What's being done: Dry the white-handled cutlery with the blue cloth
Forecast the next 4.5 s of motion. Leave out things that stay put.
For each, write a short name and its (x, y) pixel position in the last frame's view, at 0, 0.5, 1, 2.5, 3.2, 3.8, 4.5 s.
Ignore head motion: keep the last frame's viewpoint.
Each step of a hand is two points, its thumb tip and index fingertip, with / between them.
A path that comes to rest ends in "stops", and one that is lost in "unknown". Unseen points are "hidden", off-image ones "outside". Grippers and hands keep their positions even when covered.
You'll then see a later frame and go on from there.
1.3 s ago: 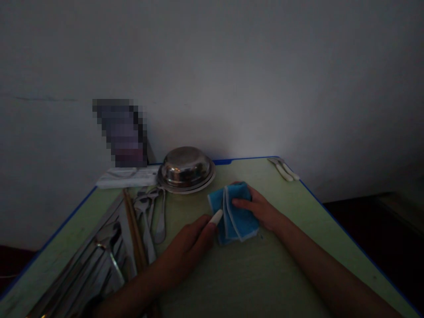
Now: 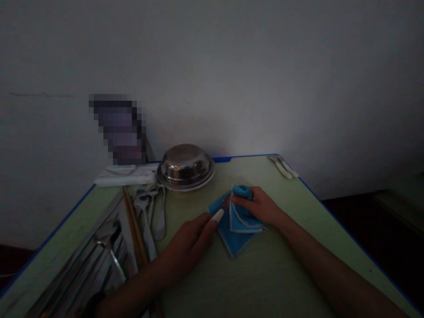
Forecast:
blue cloth: (236, 220) (240, 206) (237, 211) (239, 212) (239, 211) (239, 211) (240, 207)
right hand: (232, 200)/(233, 207) (244, 183)/(243, 191) (238, 193)/(237, 195) (245, 195)/(242, 194) (244, 192)/(241, 191) stops

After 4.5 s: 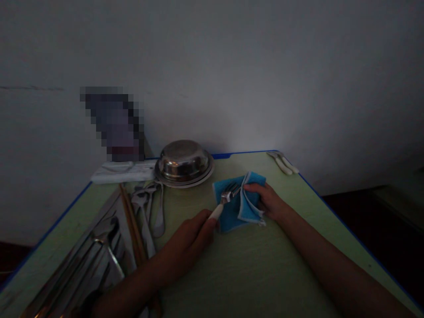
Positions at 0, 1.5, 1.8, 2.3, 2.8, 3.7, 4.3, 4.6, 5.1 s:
blue cloth: (239, 203) (239, 204) (240, 205) (239, 209) (240, 202) (235, 217) (225, 227) (224, 221) (224, 221)
white-handled fork: (219, 208) (220, 210) (221, 211) (221, 211) (220, 208) (209, 197) (228, 194) (271, 179) (272, 168)
left hand: (216, 221)/(214, 236) (217, 223)/(215, 236) (217, 223)/(216, 236) (219, 222)/(217, 237) (216, 220)/(215, 235) (208, 210)/(211, 221) (210, 213)/(214, 240) (217, 226)/(222, 231) (211, 229)/(217, 230)
right hand: (243, 186)/(240, 186) (242, 190)/(239, 189) (242, 191)/(239, 189) (241, 194)/(239, 190) (247, 187)/(239, 189) (233, 198)/(229, 179) (232, 190)/(217, 192) (261, 173)/(258, 169) (272, 175)/(272, 168)

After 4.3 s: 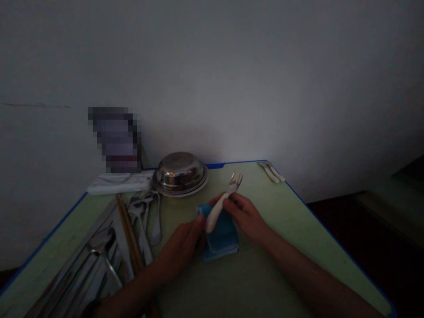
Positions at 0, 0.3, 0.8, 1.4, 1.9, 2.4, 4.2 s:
white-handled fork: (223, 201) (257, 188) (260, 180) (262, 174) (262, 172) hidden (264, 174)
left hand: (208, 218)/(211, 242) (213, 229)/(217, 234) (209, 232)/(213, 233) (211, 232)/(215, 233) stops
right hand: (225, 198)/(213, 200) (250, 183)/(248, 179) (260, 185)/(260, 178) (261, 181)/(261, 175) (260, 181)/(261, 174) unknown

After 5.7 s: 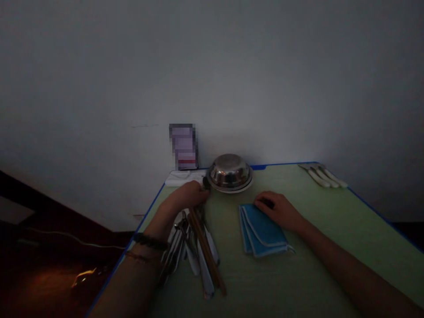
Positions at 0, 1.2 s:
steel spoon: (205, 196) (259, 205)
left hand: (207, 197)/(206, 193) (269, 209)/(268, 222)

